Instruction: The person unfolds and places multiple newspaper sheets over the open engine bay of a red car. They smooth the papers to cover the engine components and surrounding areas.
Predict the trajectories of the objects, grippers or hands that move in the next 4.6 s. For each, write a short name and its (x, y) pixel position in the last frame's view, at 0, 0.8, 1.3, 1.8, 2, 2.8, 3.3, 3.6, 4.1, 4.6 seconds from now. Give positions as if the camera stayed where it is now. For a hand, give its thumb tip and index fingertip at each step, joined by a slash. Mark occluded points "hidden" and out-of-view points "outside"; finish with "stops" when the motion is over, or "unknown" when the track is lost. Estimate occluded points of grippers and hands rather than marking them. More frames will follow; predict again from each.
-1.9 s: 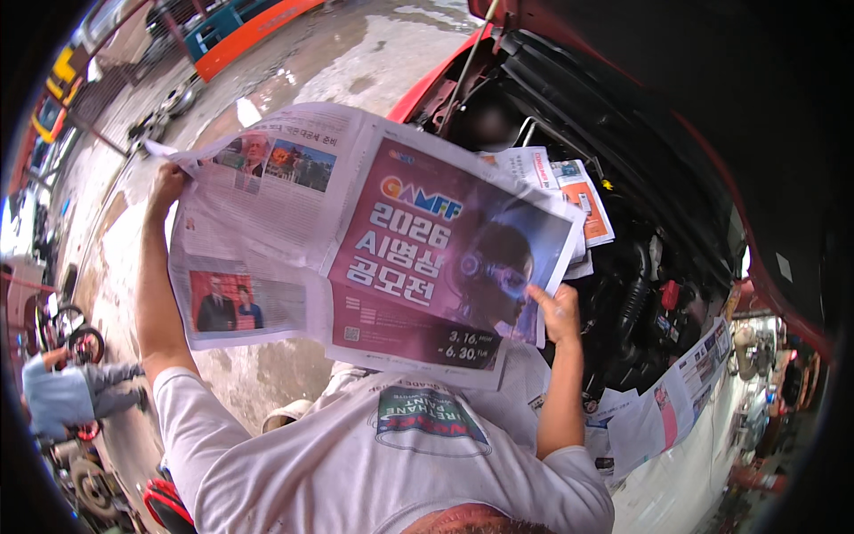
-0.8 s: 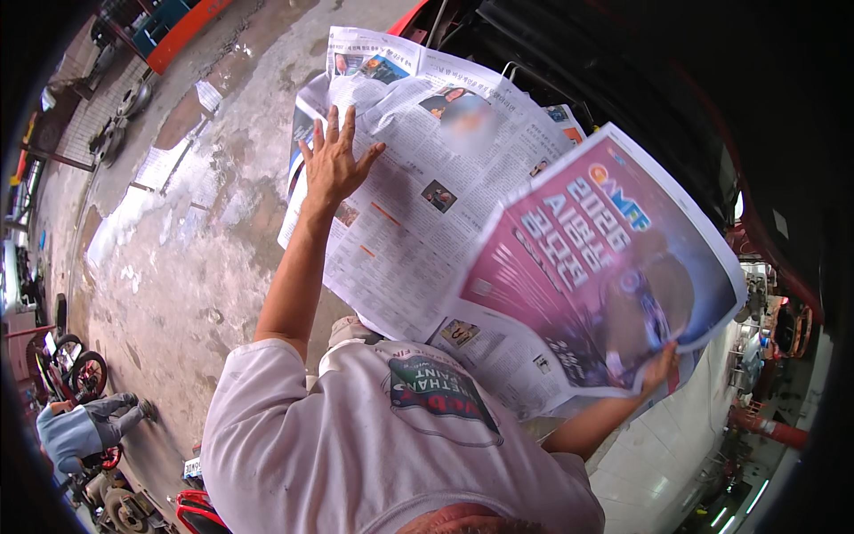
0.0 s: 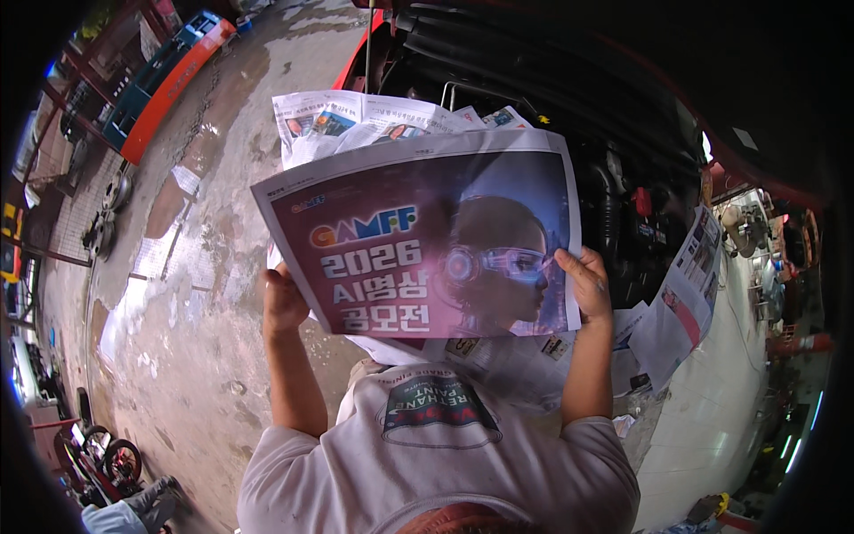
folded newspaper bundle: (434, 247) (620, 286) (630, 283) (501, 185) (505, 193) (504, 196) (443, 217) (432, 214) (449, 190) (471, 194)
newspaper sheet with small portraits: (360, 123) (384, 228) (390, 234) (356, 216) stops
left hand: (296, 271)/(313, 251) (408, 353)/(414, 320) (392, 362)/(408, 354) (466, 229)/(458, 239) (442, 215)/(439, 230) (448, 218)/(459, 226) (433, 241)/(433, 240) (434, 250)/(435, 247) (442, 241)/(435, 239) (330, 201)/(334, 203)
right hand: (557, 256)/(549, 253) (697, 285)/(693, 273) (669, 282)/(674, 262) (503, 209)/(503, 213) (525, 203)/(599, 184) (490, 220)/(495, 225) (461, 212)/(455, 215) (455, 221)/(451, 226) (448, 222)/(448, 226) (512, 189)/(509, 190)

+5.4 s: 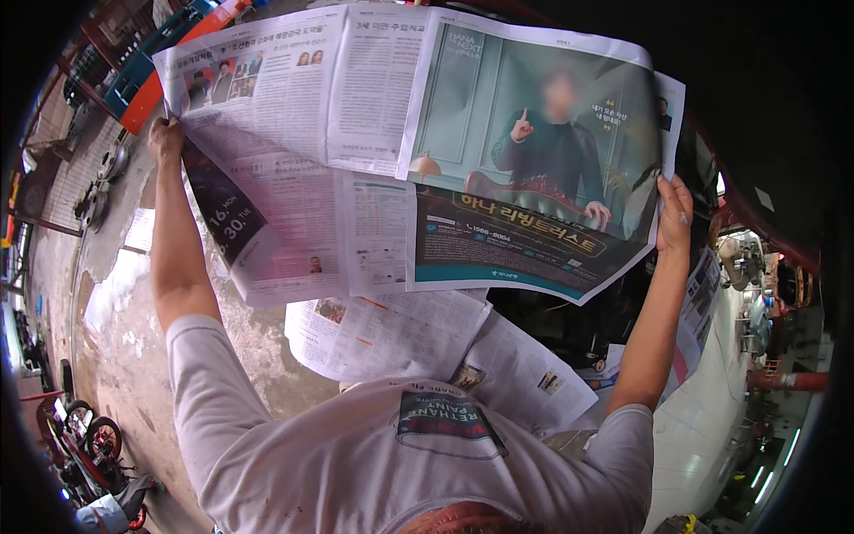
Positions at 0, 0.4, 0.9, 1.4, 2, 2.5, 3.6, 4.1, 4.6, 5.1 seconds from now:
folded newspaper bundle: (540, 167) (531, 197) (632, 286) (582, 227) (513, 253) (528, 249) (642, 308) (567, 226) (584, 239) (640, 273)
newspaper sheet with pink-tinted page: (280, 154) (297, 165) (243, 155) (336, 86) (378, 81) (422, 112) (424, 106) (446, 109) stops
left hand: (177, 115)/(169, 121) (408, 219)/(405, 166) (236, 154)/(245, 141) (351, 61)/(352, 49) (393, 59)/(399, 41) (359, 79)/(350, 77) (475, 106)/(481, 61) (567, 199)/(559, 196) (589, 236)/(588, 216) (629, 271)/(624, 244)
right hand: (658, 177)/(651, 169) (628, 204)/(625, 195) (697, 303)/(698, 287) (593, 185)/(582, 110) (498, 169)/(494, 167) (476, 197)/(477, 198) (681, 319)/(704, 302) (583, 182)/(601, 173) (601, 207)/(604, 210) (649, 240)/(649, 242)

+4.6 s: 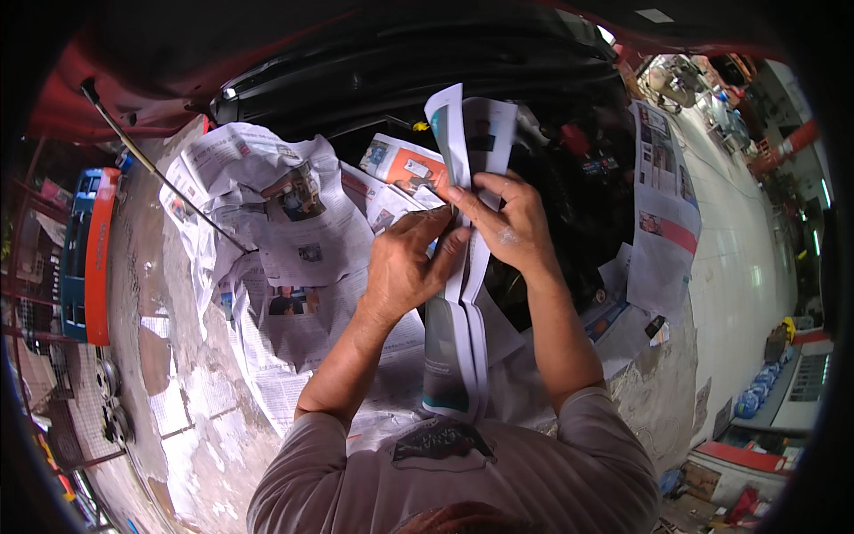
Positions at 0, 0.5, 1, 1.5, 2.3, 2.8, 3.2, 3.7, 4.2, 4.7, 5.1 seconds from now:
folded newspaper bundle: (460, 240) (538, 248) (519, 251) (486, 162) (504, 194) (558, 165) (532, 128) (510, 138) (513, 129) (515, 122) (564, 103)
newspaper sheet with M-City ad: hidden hidden hidden hidden hidden (373, 127) (327, 175) (326, 195) (328, 191) (339, 200) (355, 178)
left hand: (463, 235)/(451, 211) (518, 263)/(495, 231) (271, 181)/(278, 181) (273, 125)/(257, 134) (519, 140)/(506, 141) (278, 109)/(282, 113) (254, 107)/(249, 103) (362, 207)/(361, 141) (303, 103)/(291, 73) (293, 70)/(266, 61) (347, 92)/(318, 65)
right hand: (453, 194)/(465, 189) (522, 205)/(528, 201) (677, 186)/(674, 170) (623, 137)/(622, 130) (514, 115)/(511, 110) (640, 109)/(635, 105) (600, 62)/(601, 68) (573, 53)/(571, 56) (587, 49)/(584, 53) (591, 39)/(588, 43) (646, 45)/(641, 51)

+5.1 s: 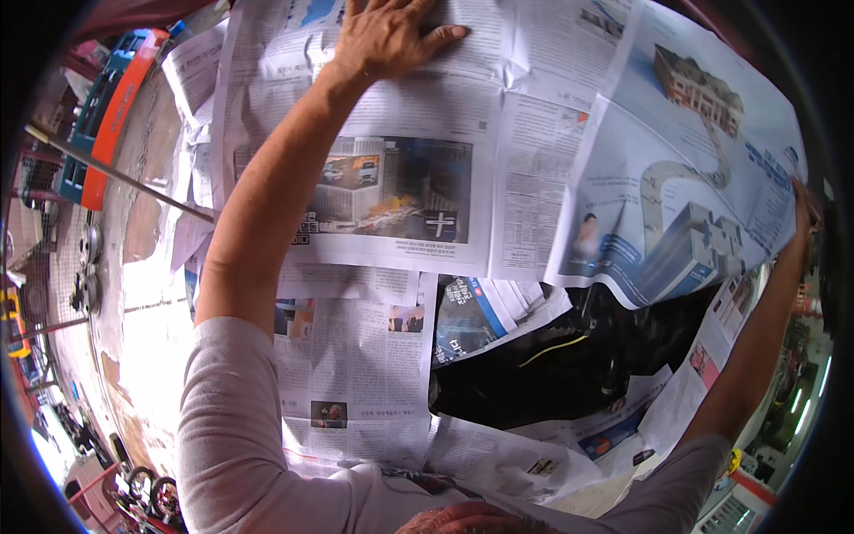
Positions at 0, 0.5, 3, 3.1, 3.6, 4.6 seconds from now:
folded newspaper bundle: (681, 167) (741, 314) (704, 526) (707, 527) (739, 484) (740, 402)
newspaper sheet with M-City ad: (414, 147) (481, 131) (433, 59) stops
newspaper sheet with mostly text: (507, 461) (507, 461) (437, 459) (432, 458) (448, 453) (493, 480)
left hand: (456, 27)/outside outside (503, 483)/(534, 474) (506, 478)/(537, 470) (448, 472)/(420, 471) (738, 418)/(742, 387)
right hand: (792, 174)/(781, 172) (795, 415)/(796, 401) outside outside unknown

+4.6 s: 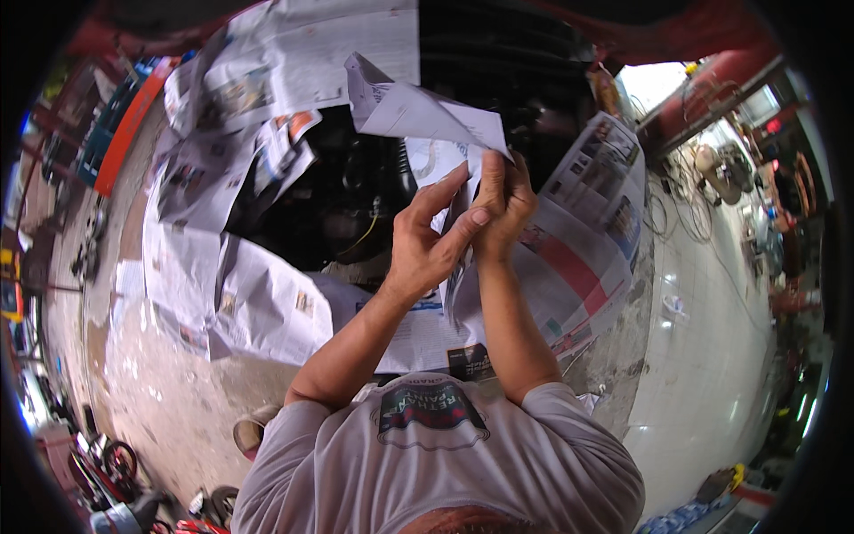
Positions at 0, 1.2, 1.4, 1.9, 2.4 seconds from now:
folded newspaper bundle: (440, 174) (556, 122) (543, 127) (673, 195) (571, 209)
newspaper sheet with Citylife ad: hidden (409, 86) (413, 88) (467, 105) (475, 86)
left hand: (487, 218)/(459, 169) (392, 15)/outside (430, 48)/(428, 21) (438, 40)/(436, 26) (414, 9)/(410, 8)
right hand: (490, 153)/(474, 158) (626, 81)/(630, 77) (619, 81)/(625, 74) (762, 209)/(764, 208) (568, 153)/(582, 112)

